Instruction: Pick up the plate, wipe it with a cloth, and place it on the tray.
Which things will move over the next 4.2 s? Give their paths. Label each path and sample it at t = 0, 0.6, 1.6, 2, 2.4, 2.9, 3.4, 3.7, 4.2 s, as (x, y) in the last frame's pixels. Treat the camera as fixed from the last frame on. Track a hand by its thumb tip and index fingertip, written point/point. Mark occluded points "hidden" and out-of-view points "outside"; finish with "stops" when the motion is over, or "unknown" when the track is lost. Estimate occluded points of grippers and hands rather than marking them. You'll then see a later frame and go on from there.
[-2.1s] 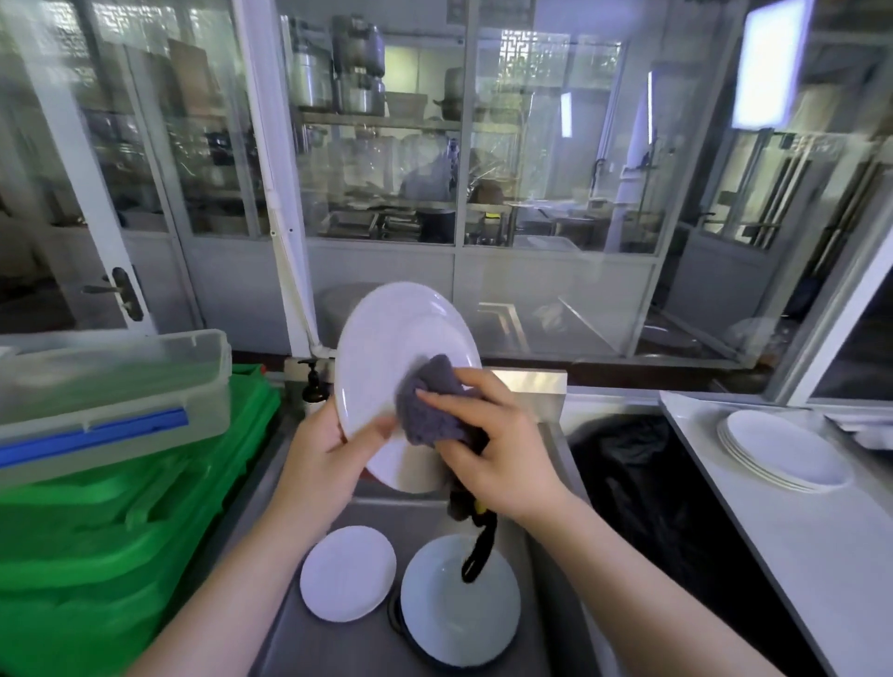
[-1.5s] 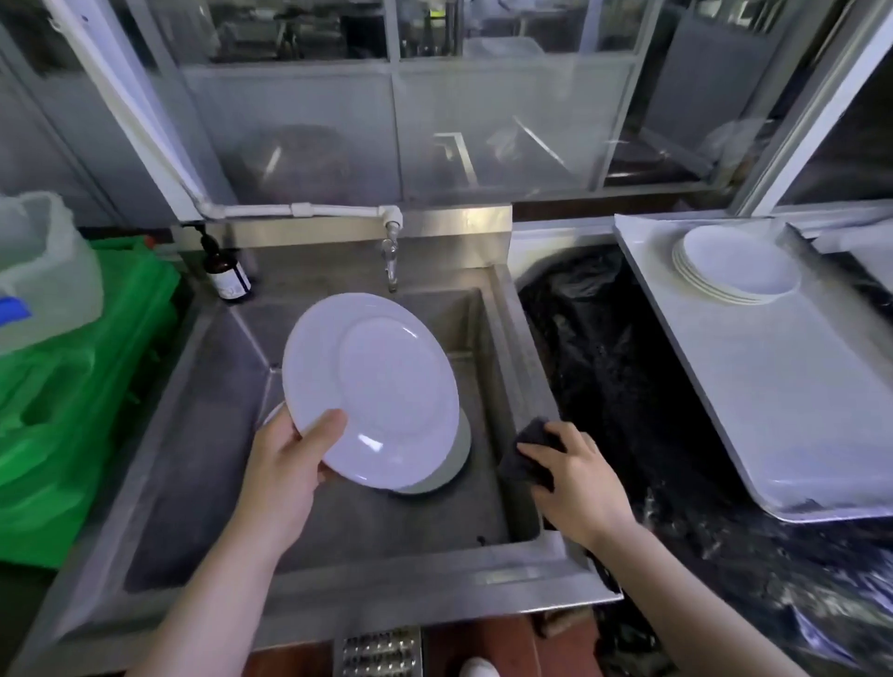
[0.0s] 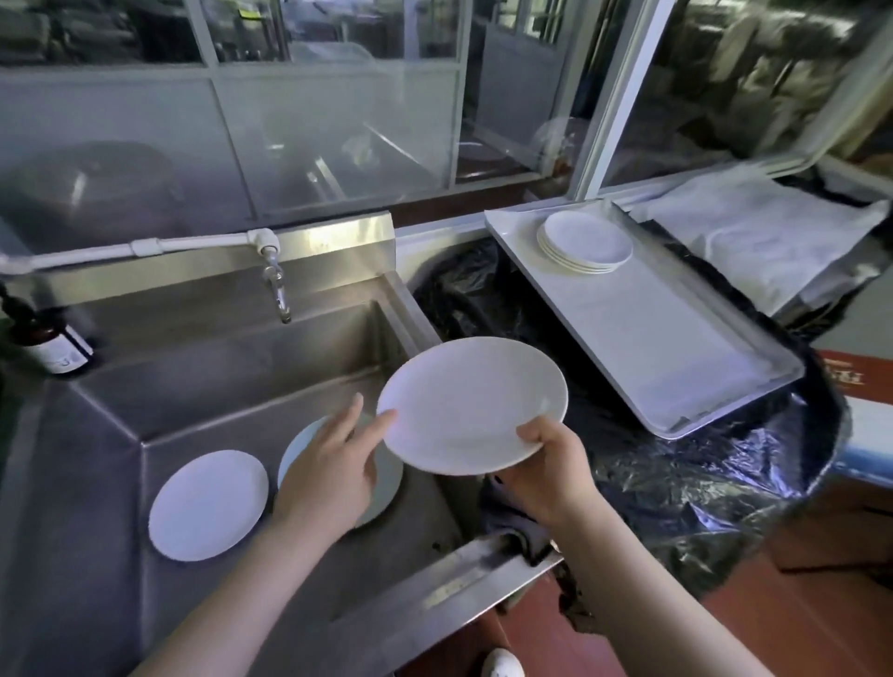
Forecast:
white plate: (472, 405) (544, 331) (604, 230) (593, 234) stops
left hand: (359, 455)/(393, 409) (493, 358)/(498, 311) (520, 289)/(525, 269) (519, 302)/(520, 272) (528, 315)/(529, 282) (522, 336)/(525, 309) (417, 462)/(398, 411) (277, 620)/(251, 556) (150, 660)/(142, 630)
right hand: (515, 439)/(490, 397) (583, 360)/(577, 352) (625, 244)/(627, 240) (619, 250)/(626, 252) (615, 254)/(632, 250) (597, 294)/(591, 289) (484, 402)/(472, 385) (374, 520)/(359, 496) (302, 537)/(300, 545)

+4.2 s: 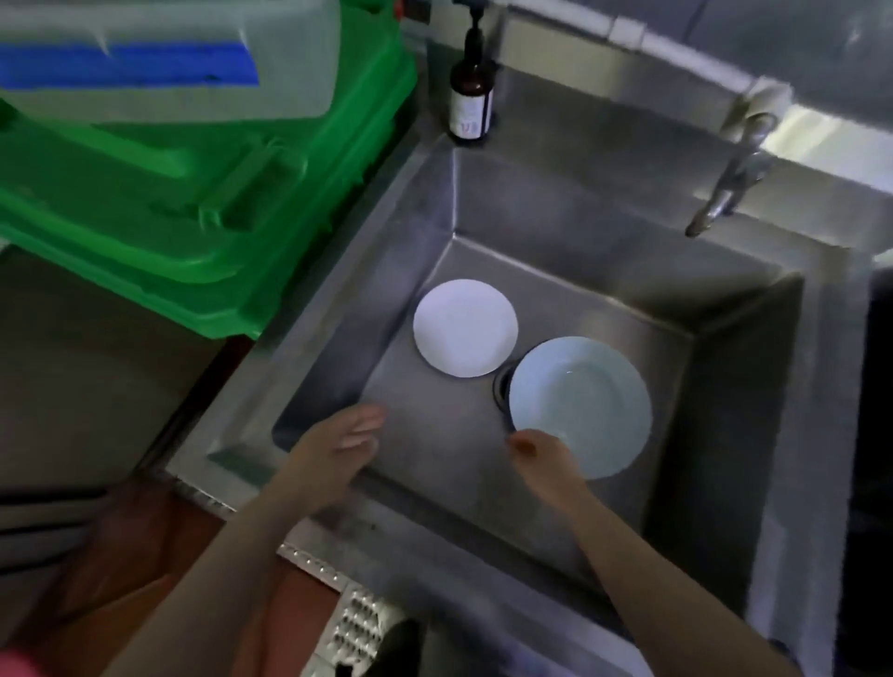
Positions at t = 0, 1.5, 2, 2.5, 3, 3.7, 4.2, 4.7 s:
white plate: (465, 328) (457, 294) (419, 286) (435, 368) (517, 384) (737, 524) (741, 521) (689, 527)
left hand: (373, 448)/(381, 418) (366, 355)/(369, 331) (305, 274)/(298, 221) (287, 309)/(269, 275) (354, 335)/(344, 344) (580, 488)/(543, 493) (616, 544)/(638, 513) (610, 636)/(628, 552)
right hand: (512, 450)/(504, 450) (488, 333)/(487, 330) (480, 336)/(472, 320) (573, 444)/(559, 380) (638, 482)/(629, 515) outside (863, 635)/(853, 644) (877, 662)/(844, 641)

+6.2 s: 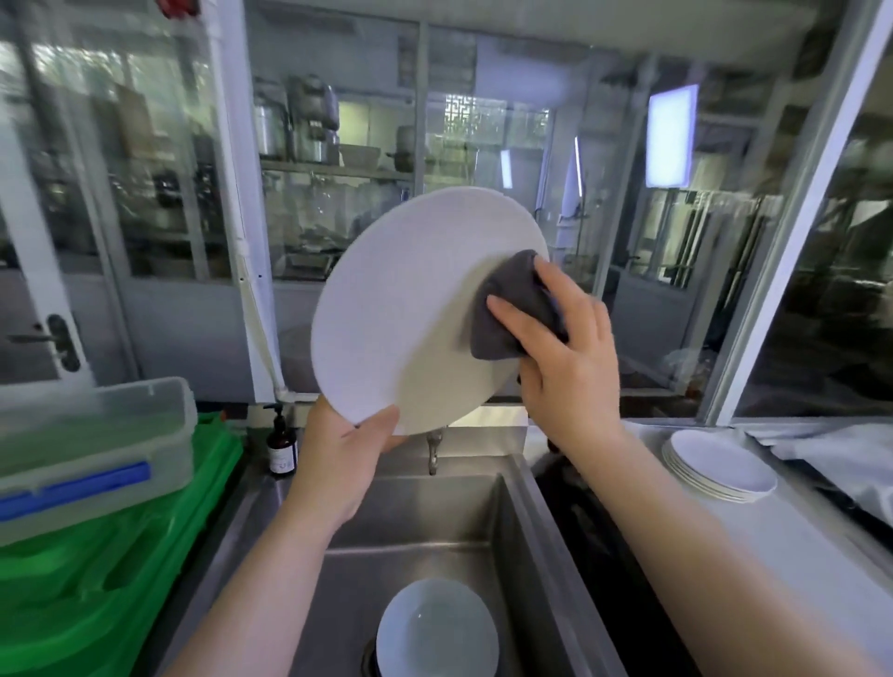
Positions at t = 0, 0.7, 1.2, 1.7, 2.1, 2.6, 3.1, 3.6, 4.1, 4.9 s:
white plate: (428, 311) (386, 340) (397, 379) (400, 405) (387, 401) (407, 415) (394, 416) (395, 415) (363, 410) (428, 428)
dark gray cloth: (513, 307) (482, 353) (461, 364) (448, 354) (451, 380) (338, 410) (439, 350) (342, 464) (387, 485) (437, 455)
left hand: (393, 411)/(401, 358) (393, 448)/(379, 381) (402, 483)/(413, 418) (401, 507)/(401, 447) (380, 497)/(379, 433) (387, 511)/(396, 448) (388, 515)/(397, 454) (374, 531)/(387, 463) (333, 447)/(341, 427) (385, 483)/(395, 438)
right hand: (531, 329)/(501, 297) (495, 389)/(470, 345) (469, 399)/(443, 354) (459, 382)/(447, 345) (450, 396)/(449, 365) (377, 438)/(320, 404) (443, 369)/(434, 333) (377, 481)/(325, 467) (426, 493)/(368, 496) (467, 374)/(452, 374)

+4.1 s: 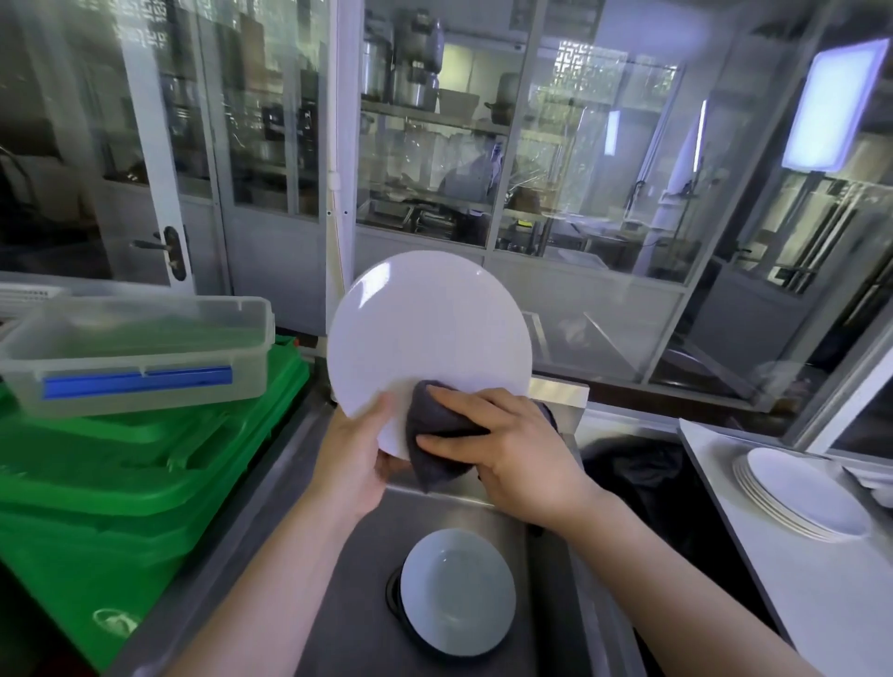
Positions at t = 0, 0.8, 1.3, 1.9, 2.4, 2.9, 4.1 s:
white plate: (430, 356) (493, 386) (446, 403) (423, 395) (414, 365) (418, 382) (430, 418)
dark gray cloth: (444, 433) (498, 414) (478, 494) (499, 468) (449, 428) (507, 432) (482, 339)
left hand: (396, 386)/(406, 368) (441, 430)/(460, 388) (349, 448)/(416, 394) (362, 414)/(375, 390) (399, 414)/(401, 385) (408, 425)/(400, 397) (399, 461)/(413, 441)
right hand: (481, 449)/(422, 439) (545, 338)/(527, 337) (505, 400)/(501, 394) (531, 398)/(510, 412) (436, 457)/(445, 406) (500, 414)/(497, 393) (484, 368)/(477, 329)

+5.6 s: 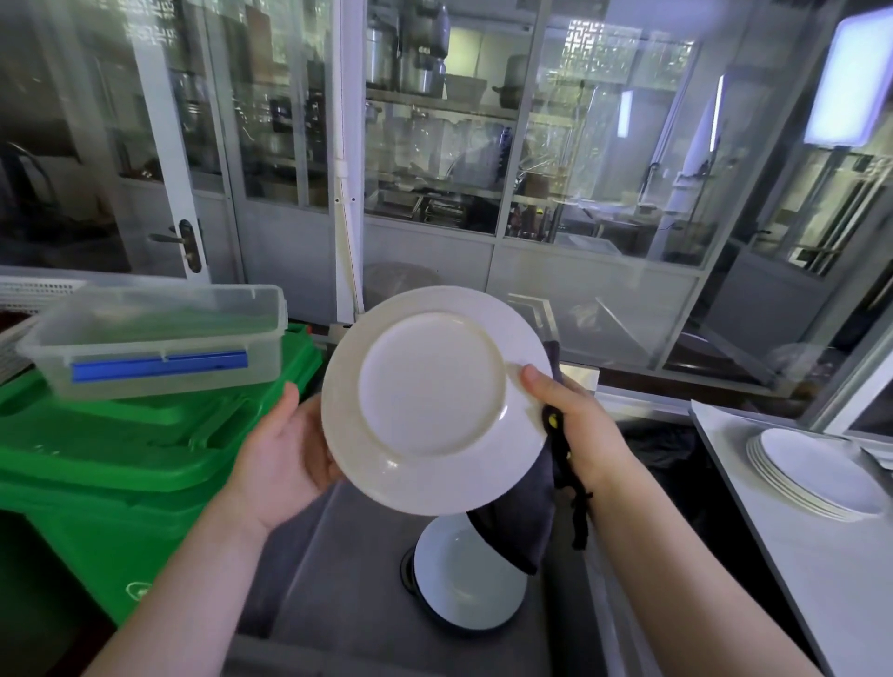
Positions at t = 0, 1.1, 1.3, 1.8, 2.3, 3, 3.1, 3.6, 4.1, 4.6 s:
white plate: (437, 399) (395, 342) (389, 343) (437, 363) (463, 361) (457, 365) (440, 355) (430, 327) (454, 358) (436, 359)
dark gray cloth: (527, 500) (429, 382) (474, 378) (497, 347) (479, 424) (501, 462) (528, 438) (439, 386) (492, 316) (411, 389)
left hand: (301, 376)/(359, 383) (395, 385)/(401, 350) (390, 382)/(392, 361) (431, 427)/(421, 434) (446, 447)/(471, 363) (390, 383)/(400, 372) (387, 388)/(396, 366) (407, 399)/(424, 350) (418, 435)/(437, 370) (415, 444)/(421, 375)
right hand: (517, 373)/(504, 367) (415, 408)/(420, 357) (466, 391)/(464, 350) (493, 346)/(488, 316) (451, 376)/(487, 341) (528, 376)/(529, 378) (549, 363)/(551, 377) (435, 415)/(426, 374) (463, 336)/(495, 283) (429, 421)/(389, 386)

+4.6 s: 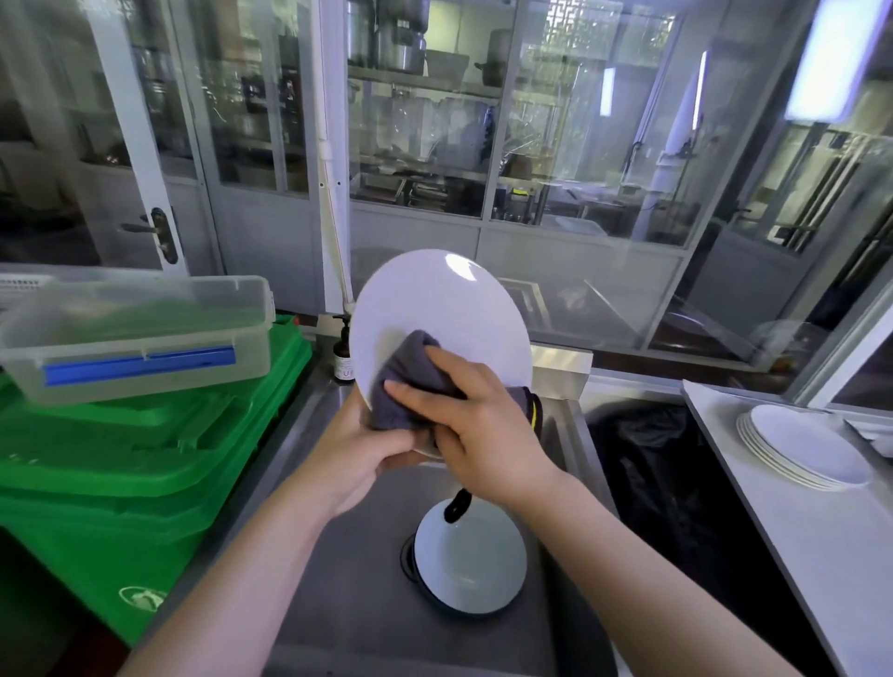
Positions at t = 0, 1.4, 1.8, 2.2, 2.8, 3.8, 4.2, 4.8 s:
white plate: (441, 352) (535, 527) (611, 571) (659, 544) (856, 502) (832, 440) (827, 440) (823, 443)
dark gray cloth: (416, 384) outside outside stops
left hand: (422, 440)/(426, 369) (506, 548)/(510, 523) (570, 565)/(575, 554) (605, 530)/(606, 522) (684, 479)/(692, 473) (737, 503)/(731, 474) (736, 512)/(727, 486) (705, 525)/(698, 499)
right hand: (437, 417)/(393, 382) outside/(627, 673) (683, 624)/(663, 626) (717, 616)/(708, 594) outside (855, 470)/(850, 461) (855, 482)/(845, 475) (812, 502)/(802, 495)

